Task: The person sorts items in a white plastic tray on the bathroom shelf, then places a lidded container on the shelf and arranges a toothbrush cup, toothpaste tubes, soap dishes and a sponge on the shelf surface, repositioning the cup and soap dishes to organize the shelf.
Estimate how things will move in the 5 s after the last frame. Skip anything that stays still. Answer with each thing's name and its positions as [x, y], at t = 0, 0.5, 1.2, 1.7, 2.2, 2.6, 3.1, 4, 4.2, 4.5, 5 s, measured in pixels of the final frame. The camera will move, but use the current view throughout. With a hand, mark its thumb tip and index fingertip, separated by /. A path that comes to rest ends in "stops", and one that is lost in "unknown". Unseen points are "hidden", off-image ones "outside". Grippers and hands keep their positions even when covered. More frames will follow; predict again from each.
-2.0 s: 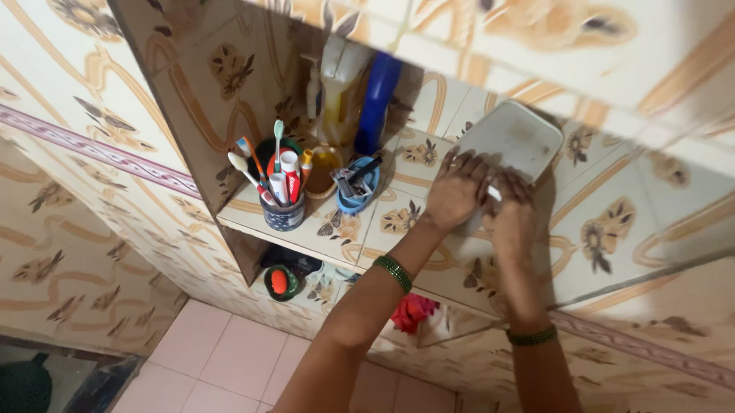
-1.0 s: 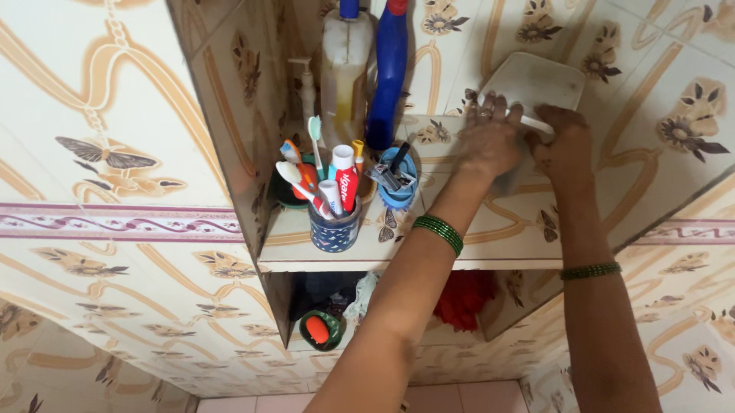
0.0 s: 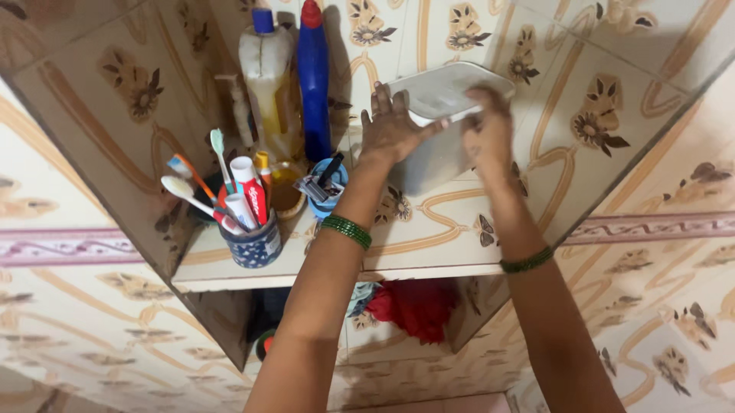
translucent plastic container with white lid: [442, 128] [430, 111] [441, 100] stops
blue patterned cup with toothbrushes and toothpaste: [253, 239] [253, 239] [253, 239] [253, 239] [253, 239] [253, 239] [270, 243] [432, 192] [446, 181] [465, 169] [463, 171]
left hand: [446, 126]/[399, 90] [396, 102]/[380, 60] [407, 97]/[393, 39] [408, 120]/[392, 72] [257, 182]/[251, 166] [191, 244]/[176, 223] [226, 229]/[229, 212] [390, 167]/[414, 154] [409, 152]/[428, 144] [437, 129]/[441, 122] [442, 130]/[435, 123]
right hand: [468, 114]/[466, 84] [450, 116]/[477, 66] [448, 106]/[471, 56] [449, 113]/[475, 53] [336, 148]/[337, 116] [309, 187]/[286, 180] [287, 201]/[276, 191] [470, 158]/[433, 150] [488, 146]/[451, 139] [502, 134]/[464, 128] [501, 129]/[459, 122]

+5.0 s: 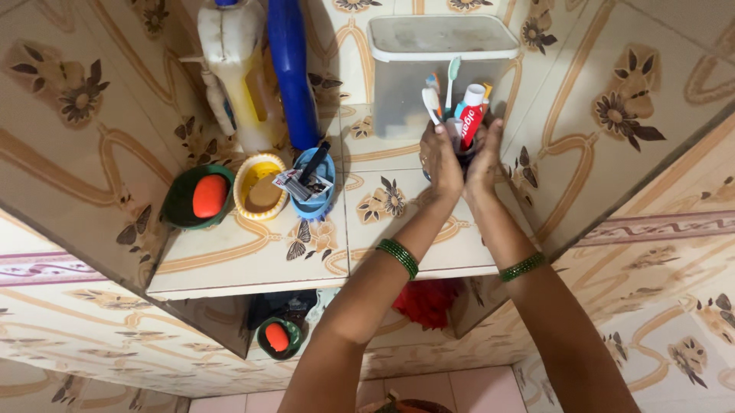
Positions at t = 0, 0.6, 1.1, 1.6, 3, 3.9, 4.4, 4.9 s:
black razor: [311, 165] [311, 165] [311, 165] [309, 165] outside [462, 17] [461, 27] [461, 27]
blue oval soap dish: [312, 185] [312, 185] [312, 185] [312, 185] [312, 185] [312, 185] [315, 188] [333, 186]
bunch of shampoo sachets: [303, 185] [303, 185] [303, 185] [303, 185] [303, 185] [303, 185] [303, 185] [324, 184]
left hand: [437, 113]/[432, 102] [430, 120]/[420, 116] [245, 133]/[262, 120] [304, 182]/[292, 146] outside [459, 26]/[460, 15] [283, 173]/[280, 170] [319, 194]/[315, 183]
right hand: [507, 109]/[459, 100] [491, 151]/[475, 124] [342, 150]/[316, 141] [335, 160]/[321, 149] [464, 13]/outside [461, 31]/[453, 7] [322, 168]/[316, 150] [347, 181]/[335, 166]

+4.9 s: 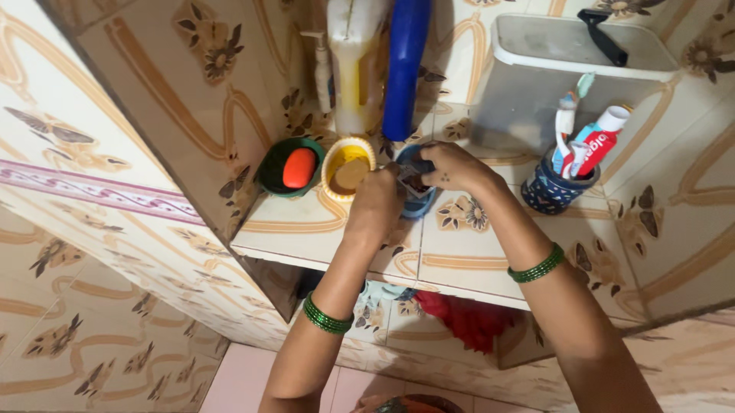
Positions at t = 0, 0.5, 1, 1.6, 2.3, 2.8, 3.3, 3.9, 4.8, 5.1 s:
blue patterned cup with toothbrushes and toothpaste: [557, 185] [557, 185] [557, 185] [551, 185] [518, 178] [462, 163] [448, 165] stops
blue oval soap dish: [415, 184] [422, 185] [441, 200] [458, 197] [445, 199] [436, 215] [457, 222] [561, 200] [594, 189] [594, 189]
yellow soap dish with brown soap: [348, 170] [348, 170] [348, 170] [348, 170] [348, 170] [348, 170] [348, 170] [349, 164] [380, 209] [448, 231]
bunch of shampoo sachets: [411, 181] [424, 183] [443, 199] [459, 205] [448, 206] [438, 223] [458, 227] [559, 192] [589, 190] [589, 190]
left hand: [398, 188]/[396, 176] [419, 200]/[406, 170] [434, 211]/[430, 184] [470, 238]/[432, 175] [459, 231]/[414, 189] [444, 254]/[407, 202] [466, 266]/[424, 202] [380, 212]/[355, 171] [383, 252]/[374, 239] [447, 281]/[447, 266]
right hand: [425, 181]/[417, 163] [433, 196]/[432, 179] [458, 212]/[456, 187] [550, 210]/[560, 192] [509, 181]/[531, 158] [451, 169]/[477, 139] [462, 211]/[471, 183] [536, 212]/[559, 179] [497, 238]/[504, 204] [487, 264]/[487, 229]

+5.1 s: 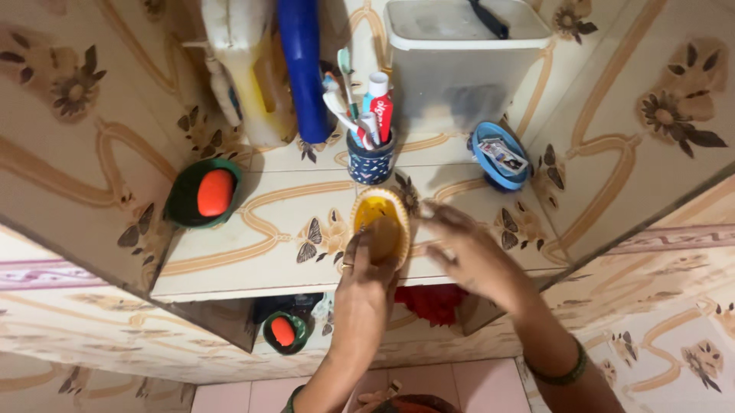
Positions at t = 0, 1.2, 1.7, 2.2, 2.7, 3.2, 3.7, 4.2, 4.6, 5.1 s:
yellow soap dish with brown soap: [380, 226] [452, 158] [453, 164] stops
bunch of shampoo sachets: [503, 156] [496, 142] [487, 139] [471, 154] [470, 164] [467, 162] [455, 156] [458, 151] [439, 148] [319, 180]
left hand: [395, 272]/[392, 257] [461, 189]/[459, 160] [464, 164]/[459, 137] [442, 157]/[436, 140] [448, 154]/[445, 145] [446, 153]/[444, 148] [452, 155]/[444, 139] [439, 158]/[439, 141] [436, 156]/[423, 127] [311, 195]/[294, 171]
right hand: [429, 245]/[422, 212] [485, 160]/[496, 116] [477, 146]/[484, 117] [473, 155]/[474, 139] [459, 166]/[469, 144] [462, 162]/[465, 152] [475, 163]/[465, 154] [475, 158]/[487, 121] [452, 154]/[456, 132] [334, 181]/[330, 162]

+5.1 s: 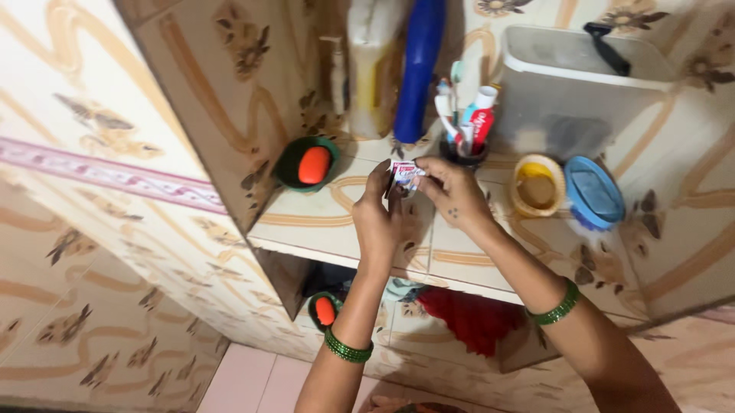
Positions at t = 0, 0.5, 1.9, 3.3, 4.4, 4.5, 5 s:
green soap dish with orange soap: [307, 163] [307, 163] [307, 163] [307, 163] [316, 149] [316, 149] [403, 222]
bunch of shampoo sachets: [404, 176] [349, 181] [272, 175] [266, 185] stops
left hand: [394, 187]/[385, 162] [344, 197]/[341, 180] [272, 187]/[271, 194] [555, 225]/[524, 163] [323, 184]/[315, 168] [318, 179]/[316, 169] [397, 264]/[402, 264]
right hand: [415, 180]/[415, 163] [360, 179]/[355, 168] [287, 174]/[283, 164] [556, 200]/[568, 169] [402, 205]/[386, 187] [401, 212]/[388, 190] [474, 202]/[480, 186]

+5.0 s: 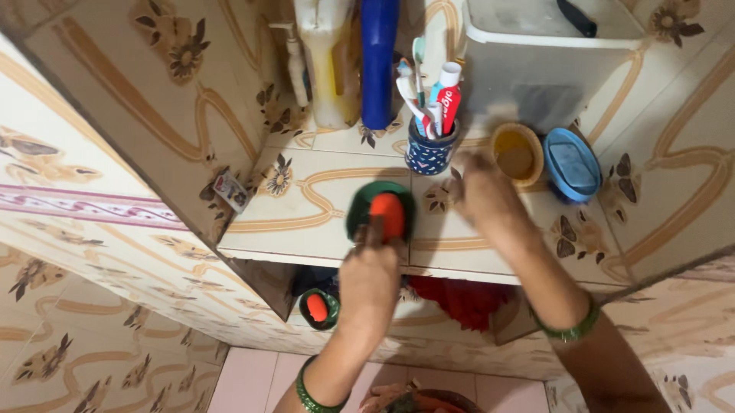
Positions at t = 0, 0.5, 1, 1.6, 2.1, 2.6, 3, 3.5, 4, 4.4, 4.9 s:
blue patterned cup with toothbrushes and toothpaste: [431, 148] [413, 151] [400, 153] [400, 153] [401, 154] [402, 200] [390, 187] [392, 153] [391, 164] [397, 164] [403, 141]
green soap dish with orange soap: [380, 215] [457, 204] [456, 167] [456, 149] stops
left hand: [381, 256]/[387, 255] [458, 242]/[455, 239] [459, 209]/[450, 201] [414, 178]/[414, 175] [417, 166]/[377, 127] [399, 218]/[392, 166] [387, 203]/[369, 155] [394, 172]/[376, 112] [407, 166]/[395, 112] [416, 150]/[401, 122] [425, 129]/[414, 94]
right hand: [454, 183]/[458, 165] [412, 154]/[426, 116] [473, 208]/[466, 193] [477, 175]/[466, 163] [436, 157]/[420, 124] [418, 210]/[428, 164] [398, 200]/[422, 151] [407, 158]/[395, 134] [401, 149]/[392, 135] [405, 116]/[392, 126] [421, 101]/[405, 95]

